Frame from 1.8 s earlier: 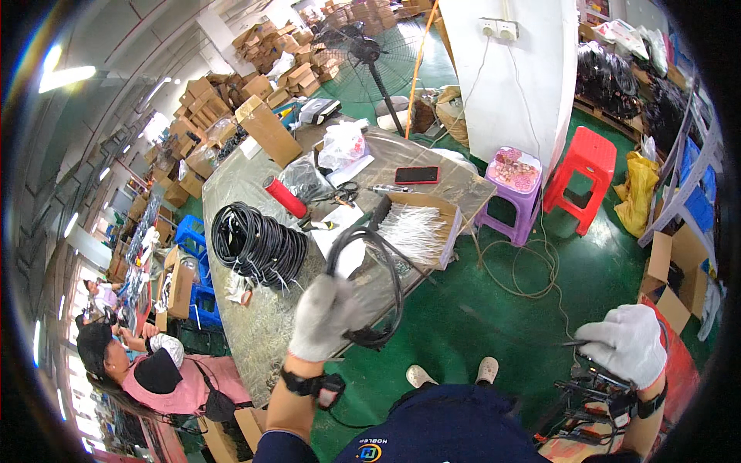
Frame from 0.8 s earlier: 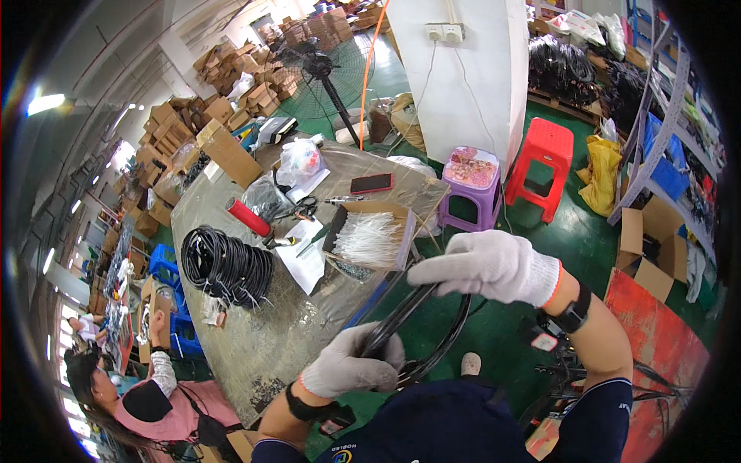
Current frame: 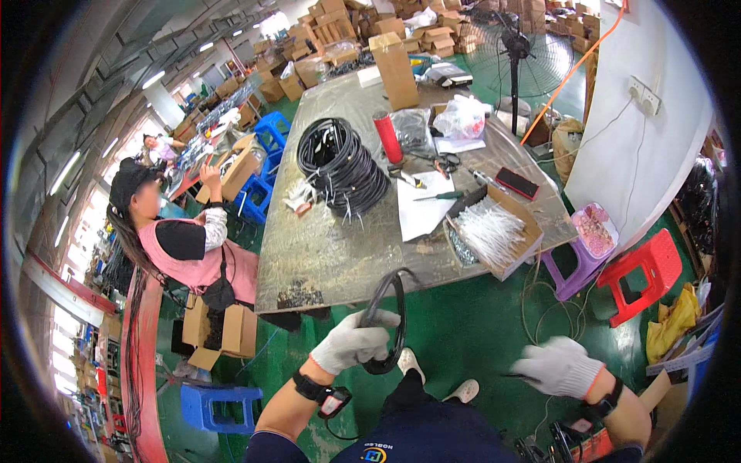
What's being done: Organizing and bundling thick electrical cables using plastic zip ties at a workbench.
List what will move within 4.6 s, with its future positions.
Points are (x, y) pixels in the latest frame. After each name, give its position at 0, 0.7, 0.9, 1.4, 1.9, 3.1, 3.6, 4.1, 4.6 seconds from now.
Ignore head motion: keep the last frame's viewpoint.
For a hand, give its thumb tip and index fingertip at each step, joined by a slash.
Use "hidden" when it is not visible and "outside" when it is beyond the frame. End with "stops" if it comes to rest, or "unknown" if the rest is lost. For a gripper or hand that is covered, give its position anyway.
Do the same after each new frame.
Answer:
black electrical cable with connector: (384, 318) (364, 288) (373, 280) (376, 266) (371, 231) (334, 273) (333, 272) (316, 249) (283, 239)
left hand: (381, 336)/(391, 323) (343, 322)/(369, 325) (352, 299)/(378, 321) (376, 265)/(389, 273) (356, 242)/(359, 249) (339, 279)/(336, 288) (339, 282)/(337, 289) (324, 260)/(317, 264) (279, 249)/(261, 246)
right hand: (529, 380)/(521, 372) (388, 308)/(381, 291) (383, 295)/(382, 279) (383, 249)/(379, 242) (412, 214)/(402, 189) (505, 227)/(502, 222) (529, 249)/(526, 240) (406, 220)/(402, 217) (332, 245)/(330, 245)

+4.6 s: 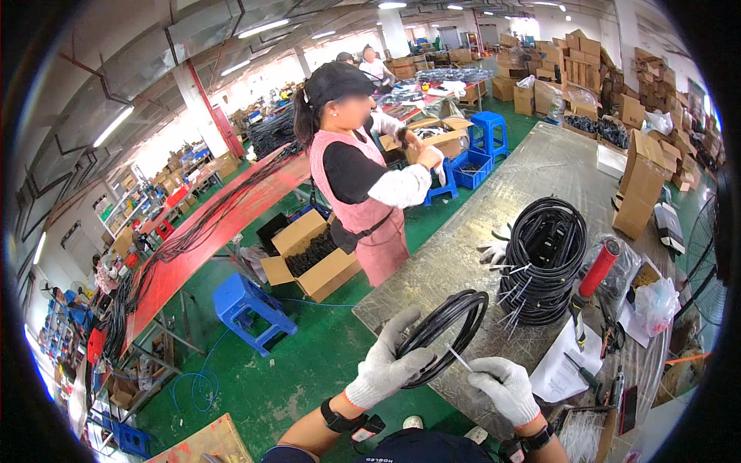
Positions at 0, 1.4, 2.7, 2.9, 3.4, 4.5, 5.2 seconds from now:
black electrical cable with connector: (440, 338) (465, 356) (460, 357) (462, 358) (468, 352) (443, 381) (450, 368)
white zip tie: (459, 358) hidden (440, 342) (441, 342) (454, 334) hidden (471, 349)
left hand: (428, 353)/(412, 315) (453, 383)/(434, 327) (446, 376)/(421, 314) (448, 377)/(424, 317) (452, 379)/(448, 345) (458, 376)/(459, 340) (452, 385)/(452, 346)
right hand: (474, 379)/(472, 371) (464, 377)/(459, 373) (457, 366)/(456, 368) (456, 368)/(457, 369) (462, 365)/(456, 364) (486, 368)/(479, 360) (473, 366)/(475, 352)

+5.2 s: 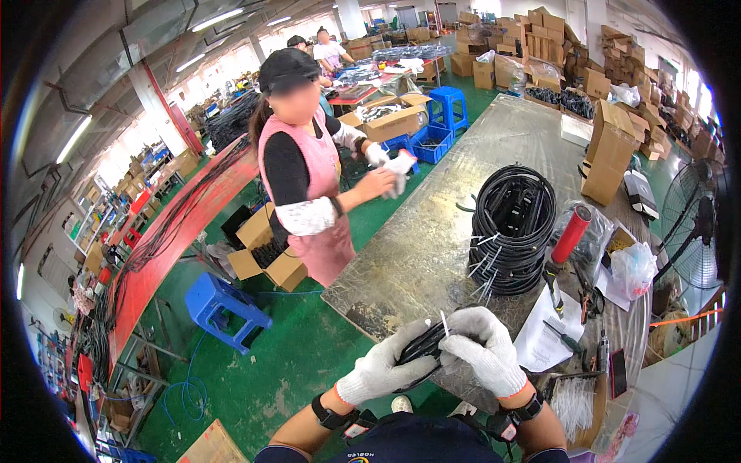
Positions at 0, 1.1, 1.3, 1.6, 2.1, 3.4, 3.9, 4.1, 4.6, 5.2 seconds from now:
black electrical cable with connector: (424, 347) (415, 351) (412, 349) (416, 365) (434, 298) (437, 329) stops
white zip tie: (445, 324) hidden hidden (433, 332) (451, 340) (430, 368) stops
left hand: (431, 363)/(426, 322) (426, 365)/(422, 332) (420, 358)/(412, 322) (420, 347)/(410, 316) (433, 333)/(443, 321) outside outside outside outside outside
right hand: (450, 341)/(451, 325) (434, 345)/(432, 337) (426, 327)/(424, 326) (434, 352)/(433, 345) (551, 375)/(551, 371) unknown

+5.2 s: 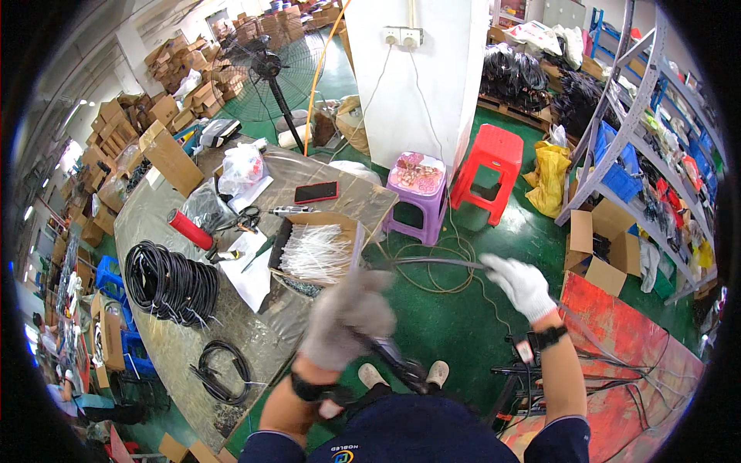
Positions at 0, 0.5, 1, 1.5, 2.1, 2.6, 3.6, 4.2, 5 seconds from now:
black electrical cable with connector: (399, 264) (375, 329) (449, 306) (333, 312) (465, 333) (358, 311) (418, 370) (339, 336) (265, 318)
left hand: (344, 284)/(372, 291) (354, 288)/(363, 286) (379, 292)/(419, 327) (222, 304)/(251, 337) (440, 263)/(454, 272) (198, 306)/(244, 326) (299, 399)/(309, 385) (349, 336)/(359, 332) (271, 342)/(282, 349)
right hand: (496, 280)/(491, 262) (514, 345)/(514, 323) (490, 237)/(491, 214) (589, 301)/(586, 293) (492, 294)/(492, 275) (612, 275)/(610, 258) (616, 292)/(612, 274) (401, 352)/(382, 336) (303, 302)/(299, 289)

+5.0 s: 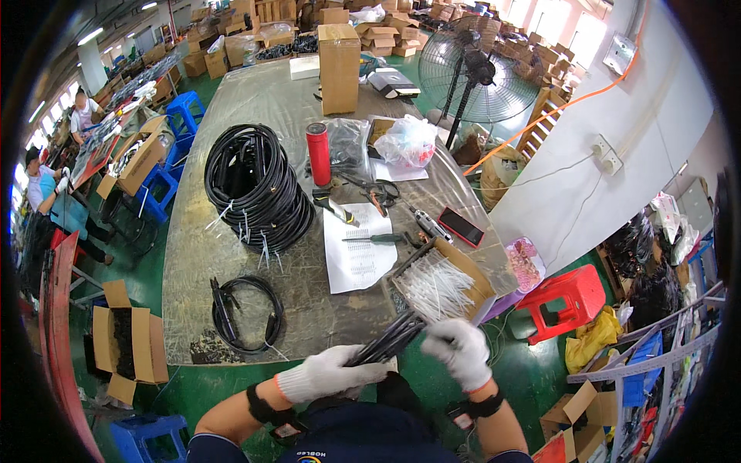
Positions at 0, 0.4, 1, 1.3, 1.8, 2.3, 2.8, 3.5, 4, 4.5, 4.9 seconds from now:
black electrical cable with connector: (388, 341) (330, 330) (324, 376) (296, 384) (248, 414) (259, 433) (252, 422) (257, 419) (264, 427) (251, 423) (247, 415)
white zip tie: hidden hidden hidden (385, 313) (229, 423) (238, 433) (234, 427) (253, 420) hidden hidden hidden
left hand: (384, 373)/(379, 378) (342, 381)/(320, 367) (296, 387)/(296, 388) (278, 400)/(277, 400) (262, 445)/(227, 426) (275, 456)/(241, 435) (276, 438)/(242, 417) (287, 435)/(244, 412) (282, 429)/(254, 413) (256, 415)/(230, 399) (251, 413)/(228, 399)
right hand: (423, 345)/(430, 332) (436, 302)/(443, 297) (444, 292)/(446, 287) (412, 324)/(408, 322) (267, 427)/(264, 422) (280, 435)/(271, 429) (269, 428)/(262, 427) (271, 420)/(254, 401) (263, 417)/(254, 410) (239, 413)/(235, 412) (229, 400)/(227, 401)

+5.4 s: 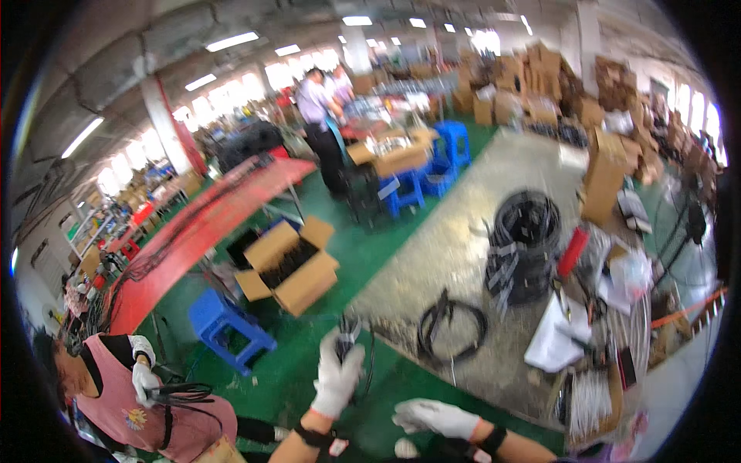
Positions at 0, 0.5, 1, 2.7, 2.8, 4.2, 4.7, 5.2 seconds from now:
black electrical cable with connector: (352, 347) (453, 328) (450, 339) hidden hidden hidden hidden hidden
left hand: (356, 353)/(339, 335) (430, 358)/(431, 361) (432, 364)/(415, 383) outside outside unknown
right hand: (411, 410)/(397, 411) (479, 321)/(507, 300) (469, 331)/(486, 313) outside outside unknown

